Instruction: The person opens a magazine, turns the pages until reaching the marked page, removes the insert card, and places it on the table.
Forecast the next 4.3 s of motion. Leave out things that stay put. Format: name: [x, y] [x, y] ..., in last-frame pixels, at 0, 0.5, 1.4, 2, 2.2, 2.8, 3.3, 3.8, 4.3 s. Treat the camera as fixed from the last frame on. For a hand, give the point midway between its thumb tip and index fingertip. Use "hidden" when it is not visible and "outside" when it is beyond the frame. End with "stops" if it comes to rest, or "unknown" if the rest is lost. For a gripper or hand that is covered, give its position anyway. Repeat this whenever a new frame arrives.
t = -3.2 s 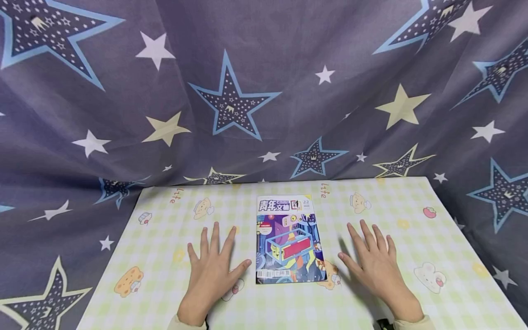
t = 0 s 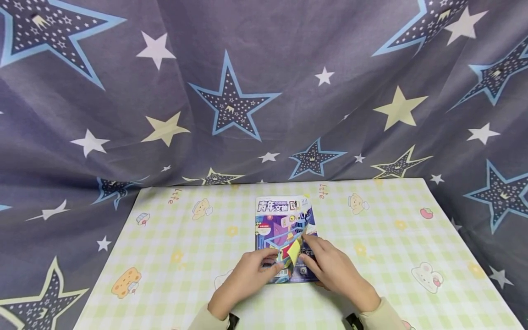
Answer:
colorful magazine: [287, 238] [287, 238] [263, 238] [255, 239] stops
left hand: [275, 256] [272, 245] [199, 261] [178, 271] [177, 270] [196, 256] [246, 247] [273, 246] [265, 246]
right hand: [294, 244] [286, 240] [299, 264] [303, 267] [304, 265] [309, 248] [294, 244] [288, 246] [289, 248]

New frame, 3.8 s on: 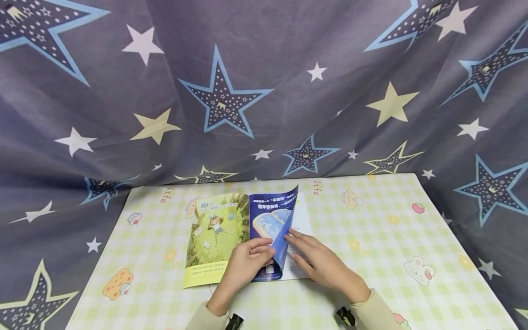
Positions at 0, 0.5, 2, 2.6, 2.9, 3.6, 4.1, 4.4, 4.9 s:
left hand: [267, 244] [259, 244] [175, 269] [176, 262] [187, 255] [242, 242] [266, 240] [269, 242] [247, 243]
right hand: [282, 244] [283, 246] [295, 263] [298, 246] [300, 242] [291, 241] [281, 243] [277, 246] [282, 246]

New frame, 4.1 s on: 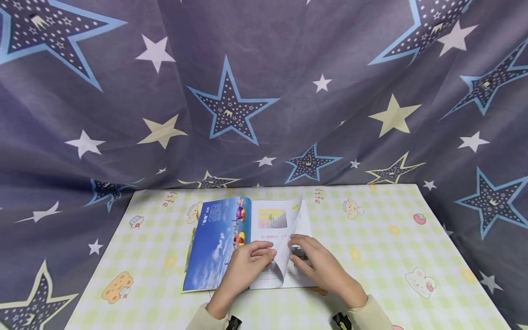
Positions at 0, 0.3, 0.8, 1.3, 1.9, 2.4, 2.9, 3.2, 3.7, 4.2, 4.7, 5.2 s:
left hand: [268, 246] [271, 249] [249, 249] [203, 257] [179, 271] [178, 274] [182, 270] [196, 263] [242, 253] [266, 248] [265, 248] [233, 251]
right hand: [283, 250] [279, 252] [284, 252] [294, 264] [294, 269] [298, 266] [300, 256] [302, 251] [292, 250] [284, 250] [283, 251] [290, 265]

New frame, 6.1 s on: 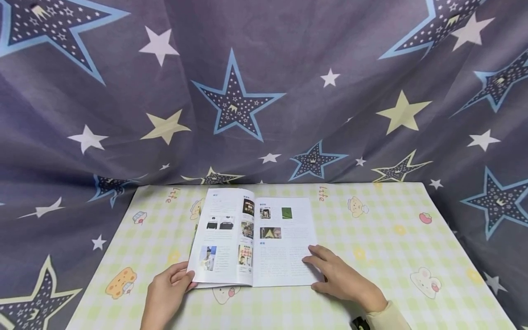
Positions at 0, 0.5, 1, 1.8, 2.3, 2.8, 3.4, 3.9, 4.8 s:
left hand: [186, 266] [181, 269] [176, 270] [216, 249] [264, 246] [261, 248] [201, 252] [182, 261] [177, 264]
right hand: [300, 271] [302, 270] [302, 261] [295, 243] [282, 246] [280, 250] [291, 269] [292, 269] [302, 253]

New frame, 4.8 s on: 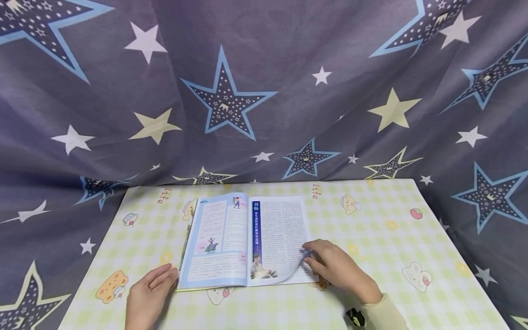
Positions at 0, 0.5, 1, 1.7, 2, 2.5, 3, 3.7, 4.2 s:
left hand: [169, 265] [188, 255] [231, 242] [249, 249] [224, 254] [182, 267] [175, 268] [183, 260] [220, 245]
right hand: [296, 251] [292, 249] [278, 252] [273, 261] [280, 265] [287, 267] [292, 265] [298, 247] [288, 249]

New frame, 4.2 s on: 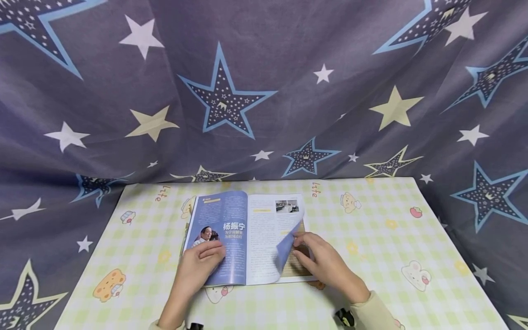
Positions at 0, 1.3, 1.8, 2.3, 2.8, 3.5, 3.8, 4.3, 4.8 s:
left hand: [219, 244] [241, 248] [200, 254] [176, 266] [172, 265] [189, 254] [210, 249] [238, 243] [259, 243]
right hand: [287, 248] [274, 251] [277, 265] [279, 266] [284, 260] [294, 242] [293, 249] [283, 249] [275, 254]

